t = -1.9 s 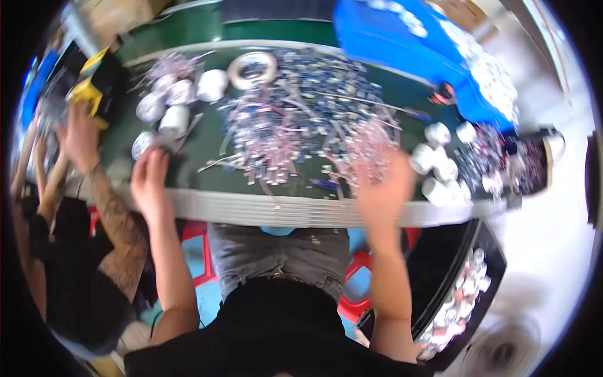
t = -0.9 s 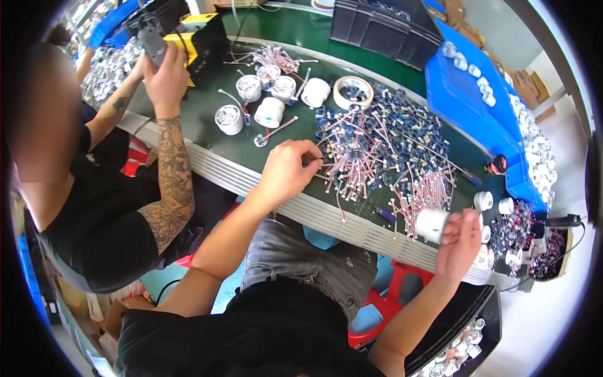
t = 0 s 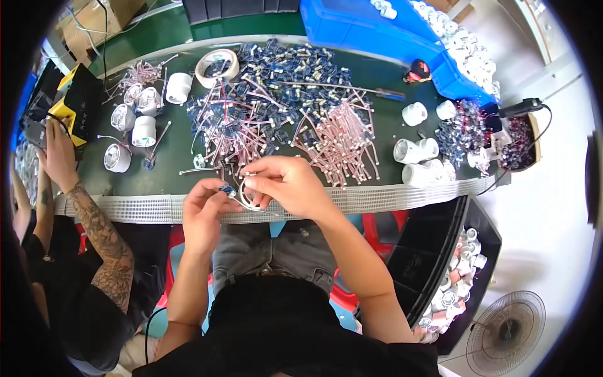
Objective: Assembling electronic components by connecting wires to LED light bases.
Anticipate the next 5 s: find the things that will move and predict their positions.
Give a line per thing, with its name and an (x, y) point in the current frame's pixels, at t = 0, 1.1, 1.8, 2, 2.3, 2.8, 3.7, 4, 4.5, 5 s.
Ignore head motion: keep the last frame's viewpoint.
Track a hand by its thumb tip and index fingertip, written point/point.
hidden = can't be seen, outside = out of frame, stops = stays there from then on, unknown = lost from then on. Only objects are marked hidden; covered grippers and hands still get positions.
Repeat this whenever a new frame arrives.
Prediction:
small blue circuit board with wire: (227, 190) (240, 197) (245, 206) (248, 209) (248, 213) (245, 215) (245, 215) (247, 214) stops
left hand: (222, 192)/(226, 183) (235, 199)/(236, 190) (242, 208)/(241, 203) (245, 212)/(242, 207) (247, 217)/(242, 211) (242, 216)/(241, 212) (244, 220)/(240, 214) (243, 217)/(240, 212) stops
right hand: (252, 181)/(246, 175) (254, 197)/(252, 190) (256, 206)/(258, 202) (256, 210)/(259, 206) (255, 220)/(260, 212) (253, 221)/(258, 213) (251, 219)/(257, 211) (251, 219)/(254, 211) (256, 214)/(253, 207) (256, 215)/(257, 206)

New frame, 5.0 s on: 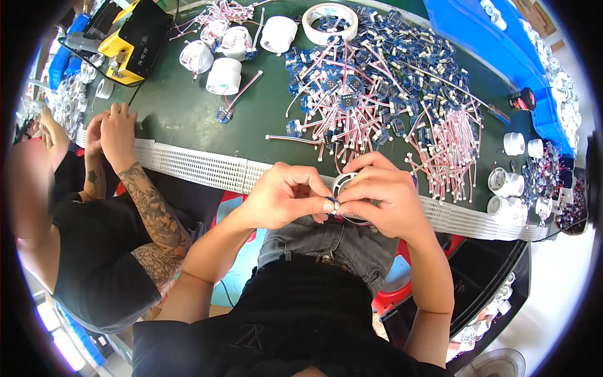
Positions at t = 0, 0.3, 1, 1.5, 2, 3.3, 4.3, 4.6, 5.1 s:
small blue circuit board with wire: (334, 205) (333, 202) (323, 199) (329, 212) (331, 217) (337, 220) (325, 214) (330, 216) (334, 224)
left hand: (328, 207)/(326, 202) (328, 200)/(326, 198) (320, 199)/(325, 187) (319, 211)/(325, 202) (322, 217)/(331, 206) (330, 216)/(333, 206) (319, 206)/(325, 199) (323, 214)/(331, 205) (327, 223)/(334, 216)
right hand: (339, 211)/(343, 201) (339, 205)/(342, 198) (409, 189)/(409, 182) (347, 225)/(344, 219) (334, 228)/(339, 223) (319, 231)/(349, 233) (343, 221)/(340, 219) (332, 222)/(332, 225) (317, 241)/(327, 234)

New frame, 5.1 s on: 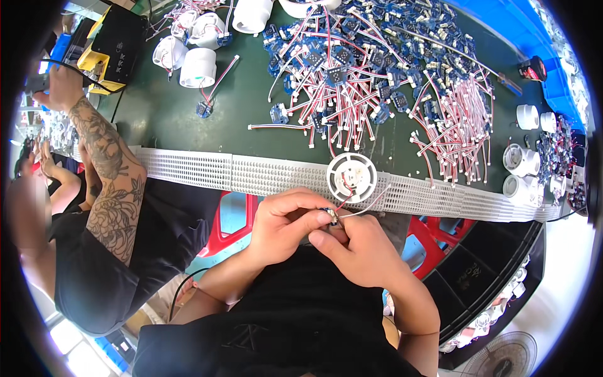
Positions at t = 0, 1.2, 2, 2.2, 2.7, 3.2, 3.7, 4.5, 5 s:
white round lamp base: (351, 178) (351, 178) (351, 178) (332, 174) (160, 90) (93, 123) stops
small blue circuit board with wire: (331, 217) (334, 218) (336, 216) (289, 204) (193, 90) stops
white round lamp base: (514, 157) (514, 157) (514, 157) (514, 157) (501, 155) (483, 152) (368, 172) (360, 174) (357, 167)
small blue circuit board with wire: hidden hidden hidden hidden hidden hidden (311, 59) (288, 208) (320, 184)
left hand: (324, 216)/(331, 208) (327, 220)/(331, 210) (330, 214)/(333, 206) (276, 195)/(279, 186) (184, 102)/(189, 94) (303, 86)/(296, 65) (315, 67)/(312, 53) (280, 219)/(282, 198) (319, 196)/(329, 175)
right hand: (311, 237)/(325, 229) (319, 247)/(318, 246) (321, 247)/(320, 248) (334, 231)/(361, 231) (487, 143)/(507, 125) (494, 155)/(496, 139) (377, 163)/(381, 145) (356, 168)/(364, 161) (358, 172)/(357, 157)

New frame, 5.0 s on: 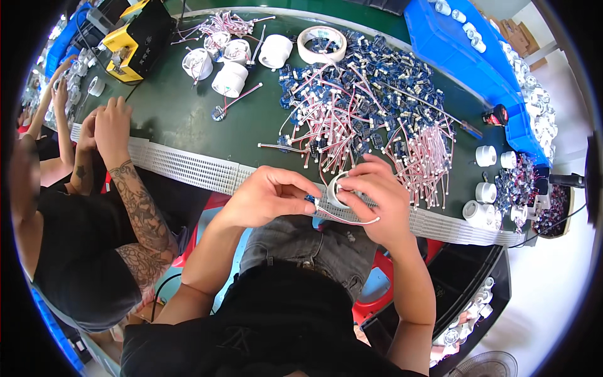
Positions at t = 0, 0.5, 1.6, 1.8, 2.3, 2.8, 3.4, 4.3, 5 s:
white round lamp base: (341, 190) (341, 189) (348, 198) (347, 201) (344, 204) (337, 201) hidden hidden hidden
small blue circuit board with wire: (312, 201) (320, 194) (323, 212) (322, 215) (335, 222) (331, 223) (342, 214) (343, 216) (345, 211)
left hand: (310, 210)/(319, 195) (314, 198)/(321, 188) (315, 214)/(318, 207) (314, 216)/(316, 209) (327, 225)/(329, 218) (324, 227)/(327, 220) (332, 217)/(334, 208) (335, 216)/(338, 208) (336, 213)/(338, 206)
right hand: (342, 194)/(342, 183) (333, 198)/(331, 189) (329, 215)/(335, 207) (326, 221)/(333, 213) (334, 228)/(340, 215) (330, 228)/(337, 216) (344, 218)/(345, 209) (343, 212)/(348, 208) (346, 208)/(349, 203)

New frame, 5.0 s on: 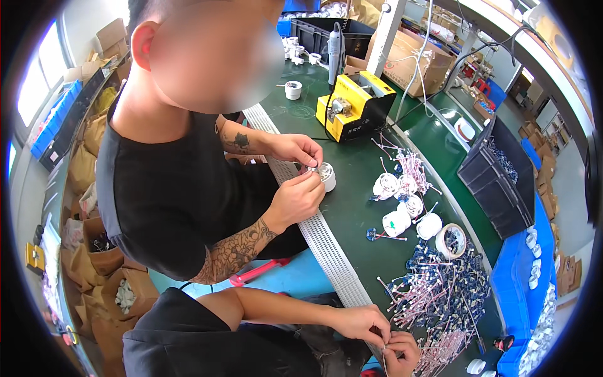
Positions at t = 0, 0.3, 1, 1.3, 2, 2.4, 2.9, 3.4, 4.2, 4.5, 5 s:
white round lamp base: hidden hidden (389, 348) (390, 347) (401, 347) (537, 295) hidden hidden hidden hidden hidden
small blue circuit board with wire: (384, 348) (381, 351) (375, 346) (374, 345) (374, 345) (373, 343) (370, 336) (378, 332) (379, 321) stops
white round lamp base: (476, 368) (476, 368) (476, 368) (476, 368) (476, 368) (476, 368) (476, 368) (467, 375) (397, 352) (402, 347) (547, 297)
left hand: (379, 346)/(384, 343) (378, 349)/(381, 346) (370, 342)/(375, 339) (369, 344)/(374, 339) (369, 344)/(374, 340) (369, 342)/(373, 338) (372, 332)/(379, 329) (377, 328)/(386, 326) (377, 317)/(384, 312) stops
right hand: (384, 346)/(390, 345) (380, 350)/(387, 349) (371, 355)/(393, 340) (374, 355)/(394, 342) (386, 356)/(414, 337) (550, 301)/(545, 299) outside (454, 376)/(485, 368) (382, 352)/(421, 354) (389, 350)/(426, 344) (538, 307)/(545, 316)

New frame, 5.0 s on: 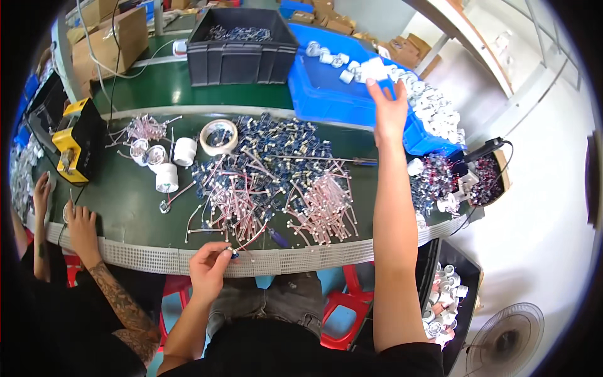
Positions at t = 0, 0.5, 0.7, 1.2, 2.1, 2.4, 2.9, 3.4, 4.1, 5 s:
small blue circuit board with wire: (233, 253) (229, 256) (229, 256) (227, 258) (268, 233) (270, 229) (247, 243) (260, 262) (258, 261) (257, 257)
white round lamp base: (386, 221) (387, 220) (383, 216) (349, 220) (274, 250) (270, 248) (269, 247) (269, 248) (267, 248) (268, 243)
left hand: (227, 252)/(228, 244) (223, 254)/(224, 247) (221, 254)/(223, 248) (223, 257)/(222, 249) (262, 238)/(261, 230) (268, 233)/(267, 226) (244, 246)/(246, 236) (257, 262)/(264, 255) (256, 261)/(263, 254) (256, 257)/(260, 250)
right hand: (368, 85)/(394, 83) (379, 230)/(395, 217) (372, 223)/(392, 216) (346, 234)/(362, 206) (272, 268)/(281, 235) (279, 255)/(280, 236) (283, 245)/(284, 237) (283, 245)/(283, 235) (278, 251)/(279, 246) (270, 255)/(268, 249)

